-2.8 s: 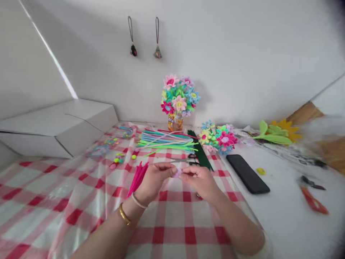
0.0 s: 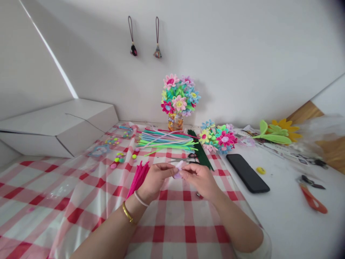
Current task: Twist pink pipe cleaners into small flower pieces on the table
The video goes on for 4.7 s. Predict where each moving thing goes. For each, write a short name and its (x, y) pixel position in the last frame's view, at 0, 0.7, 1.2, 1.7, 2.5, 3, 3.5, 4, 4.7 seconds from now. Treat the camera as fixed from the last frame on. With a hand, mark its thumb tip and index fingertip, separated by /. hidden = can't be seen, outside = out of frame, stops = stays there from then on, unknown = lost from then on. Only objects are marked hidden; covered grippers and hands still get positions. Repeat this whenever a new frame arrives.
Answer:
pale pink pipe cleaner coil: (178, 170) (178, 174) (179, 169) (179, 166) (177, 168) (182, 177) (178, 174) (176, 172) (175, 172)
red lighter: (198, 194) (198, 194) (198, 194) (198, 194) (198, 194) (198, 194) (201, 193) (197, 164) (207, 165)
translucent white glue stick: hidden hidden hidden hidden (209, 176) (206, 171) (196, 166) (185, 160) (186, 161)
right hand: (183, 170)/(180, 172) (185, 168)/(182, 167) (181, 171)/(179, 173) (178, 172)/(177, 172) (214, 187)/(217, 188) (205, 166)/(206, 171) (198, 184)/(192, 175) (197, 167)/(193, 164) (205, 152)/(200, 165)

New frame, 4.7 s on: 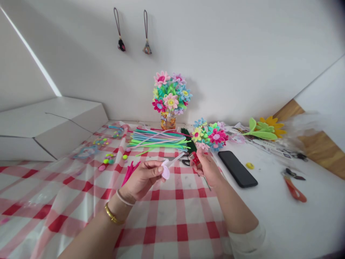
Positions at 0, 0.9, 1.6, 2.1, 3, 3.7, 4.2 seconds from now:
left hand: (165, 168)/(166, 171) (166, 173)/(168, 176) stops
right hand: (196, 150)/(191, 163) (193, 154)/(194, 167) (192, 154)/(193, 168) (192, 154)/(193, 167) (192, 153)/(193, 168) stops

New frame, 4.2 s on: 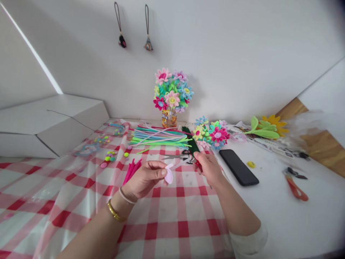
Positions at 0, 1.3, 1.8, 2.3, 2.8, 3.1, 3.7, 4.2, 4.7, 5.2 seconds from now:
red lighter: (198, 164) (182, 177) stops
translucent white glue stick: (178, 163) hidden (206, 155) (197, 169) (196, 172) (196, 170) (197, 167) (203, 161) (195, 173) (204, 164)
left hand: (168, 172)/(170, 175) (170, 167)/(173, 167) (170, 165)/(171, 166) (172, 168)/(173, 168) (173, 169)/(174, 168) stops
right hand: (194, 152)/(195, 168) (182, 163)/(177, 158) (197, 154)/(195, 150) (190, 171)/(184, 166) (187, 173)/(181, 167) (188, 171)/(182, 166) (190, 167)/(184, 163) (196, 162)/(192, 157) (187, 173)/(181, 168) (195, 166)/(192, 159)

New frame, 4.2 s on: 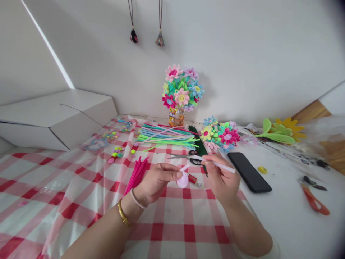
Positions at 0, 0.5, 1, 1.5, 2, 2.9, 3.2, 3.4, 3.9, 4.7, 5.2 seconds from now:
pale pink pipe cleaner coil: (182, 179) (182, 178) (182, 179) (182, 179) (182, 180) (182, 178) (180, 176) (179, 173) (176, 169) (182, 185) (180, 174)
translucent white glue stick: (215, 164) (206, 177) (217, 167) (213, 172) (214, 171) (208, 174) (213, 174) (211, 163) hidden hidden hidden
left hand: (184, 174)/(185, 172) (184, 173)/(184, 170) (184, 173)/(185, 171) (183, 174)/(184, 173) (184, 174)/(184, 174) (183, 173)/(182, 169) (181, 171)/(181, 168) (179, 169)/(179, 167) (175, 164)/(176, 166) (185, 180)/(186, 181) (181, 170)/(182, 170)
right hand: (207, 165)/(203, 159) (197, 176)/(192, 170) (206, 168)/(204, 161) (203, 172)/(200, 165) (205, 171)/(201, 164) (202, 177)/(195, 174) (209, 175)/(201, 175) (204, 164)/(198, 156) (193, 197)/(186, 181) (211, 166)/(198, 157) (205, 176)/(197, 156)

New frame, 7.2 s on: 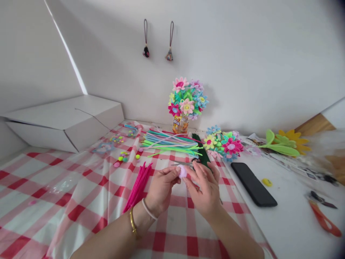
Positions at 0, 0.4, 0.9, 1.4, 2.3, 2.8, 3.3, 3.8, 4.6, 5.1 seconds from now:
left hand: (181, 168)/(183, 170) (182, 168)/(184, 169) (186, 173)/(187, 171) (185, 172)/(185, 173) (184, 173)/(186, 171) (183, 170)/(186, 170) (183, 170)/(185, 171) (186, 173)/(188, 168) (183, 168)/(187, 176) (184, 172)/(184, 176)
right hand: (187, 177)/(193, 161) (187, 176)/(194, 159) (190, 178)/(195, 161) (189, 179)/(194, 162) (190, 180)/(194, 162) (191, 180)/(195, 162) (190, 180)/(191, 167) (192, 176)/(190, 174) (197, 177)/(190, 175) (196, 176)/(195, 163)

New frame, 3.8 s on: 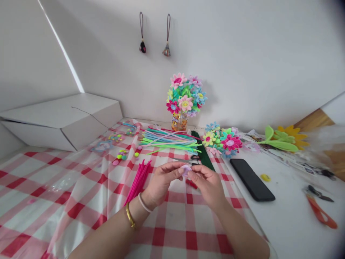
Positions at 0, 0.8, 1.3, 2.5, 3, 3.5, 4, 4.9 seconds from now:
left hand: (184, 169)/(186, 164) (181, 165)/(186, 173) (183, 168)/(183, 172) (185, 174)/(184, 173) (183, 169)/(183, 168) stops
right hand: (190, 172)/(188, 171) (195, 174)/(189, 171) (194, 172)/(193, 160) (192, 171)/(192, 163) stops

